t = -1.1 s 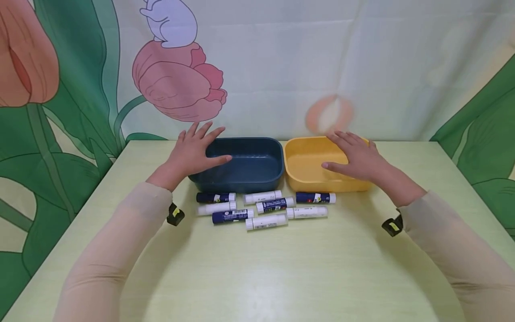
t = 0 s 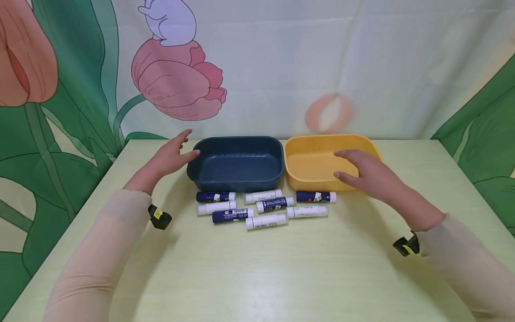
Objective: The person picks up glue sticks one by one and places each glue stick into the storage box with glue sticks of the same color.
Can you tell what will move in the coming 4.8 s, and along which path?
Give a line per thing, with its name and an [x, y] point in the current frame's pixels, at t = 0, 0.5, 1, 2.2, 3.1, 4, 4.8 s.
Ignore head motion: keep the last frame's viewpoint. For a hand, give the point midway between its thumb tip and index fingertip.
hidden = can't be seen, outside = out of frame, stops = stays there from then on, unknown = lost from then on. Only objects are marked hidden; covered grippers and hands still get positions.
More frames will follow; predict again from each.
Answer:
white glue stick: [308, 212] [308, 212] [308, 212] [304, 212] [304, 211] [312, 206] [329, 172]
left hand: [197, 143] [193, 150] [193, 153] [197, 156] stops
right hand: [320, 165] [315, 179] [303, 194] [291, 206] [292, 206] [299, 203] [311, 172]

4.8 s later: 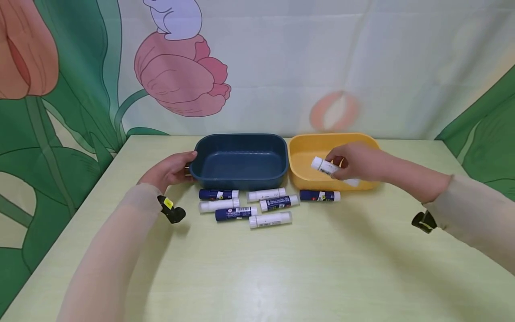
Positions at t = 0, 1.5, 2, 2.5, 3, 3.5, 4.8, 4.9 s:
white glue stick: [334, 171] [299, 158] [297, 161] stops
right hand: [316, 171] [286, 159] [283, 163] [283, 168] [284, 168] [285, 166] [301, 148] [304, 148]

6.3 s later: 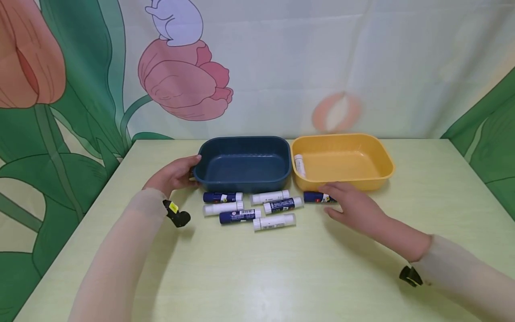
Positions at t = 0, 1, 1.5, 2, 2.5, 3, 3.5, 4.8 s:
navy glue stick: [323, 198] [321, 200] [321, 201] [328, 198] [316, 164] [285, 138] [274, 143] hidden
right hand: [310, 196] [309, 195] [310, 195] [314, 197] [303, 167] [278, 143] [263, 144] [262, 164]

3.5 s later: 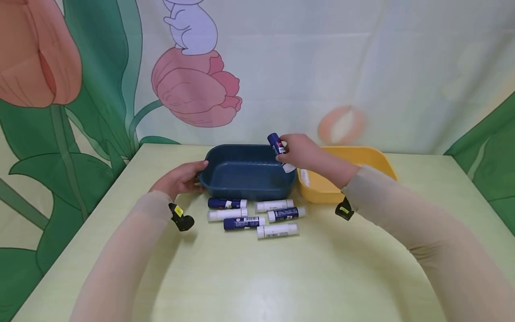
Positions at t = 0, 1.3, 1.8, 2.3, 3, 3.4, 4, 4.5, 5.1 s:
navy glue stick: [281, 152] hidden hidden [281, 175] stops
right hand: [270, 153] [267, 173] [266, 173] [270, 164] [285, 157] [290, 184] [278, 220] [268, 226] [269, 225]

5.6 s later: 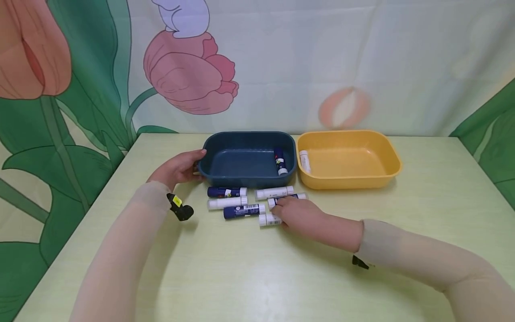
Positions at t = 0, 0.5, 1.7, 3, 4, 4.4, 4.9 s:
white glue stick: [277, 220] [286, 210] [324, 153] [317, 149] [315, 162] stops
right hand: [272, 211] [280, 208] [308, 153] [303, 150] [301, 164] [301, 165] [308, 158]

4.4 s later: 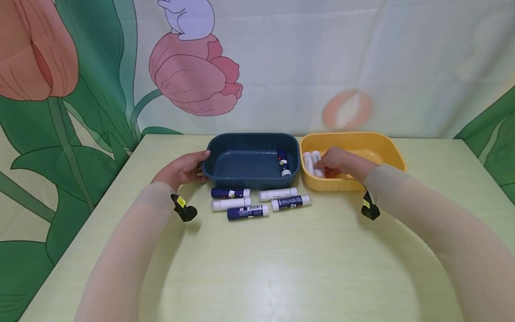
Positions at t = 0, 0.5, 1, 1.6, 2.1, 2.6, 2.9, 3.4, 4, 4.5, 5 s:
navy glue stick with white ends: [291, 202] [291, 202] [291, 202] [291, 202] [291, 202] [288, 204] [287, 204] [288, 203] [290, 156] [270, 148] [265, 161]
right hand: [304, 166] [312, 159] [309, 155] [289, 198] [283, 204] [280, 200] [279, 199] [281, 198] [279, 156] [261, 145] [259, 162]

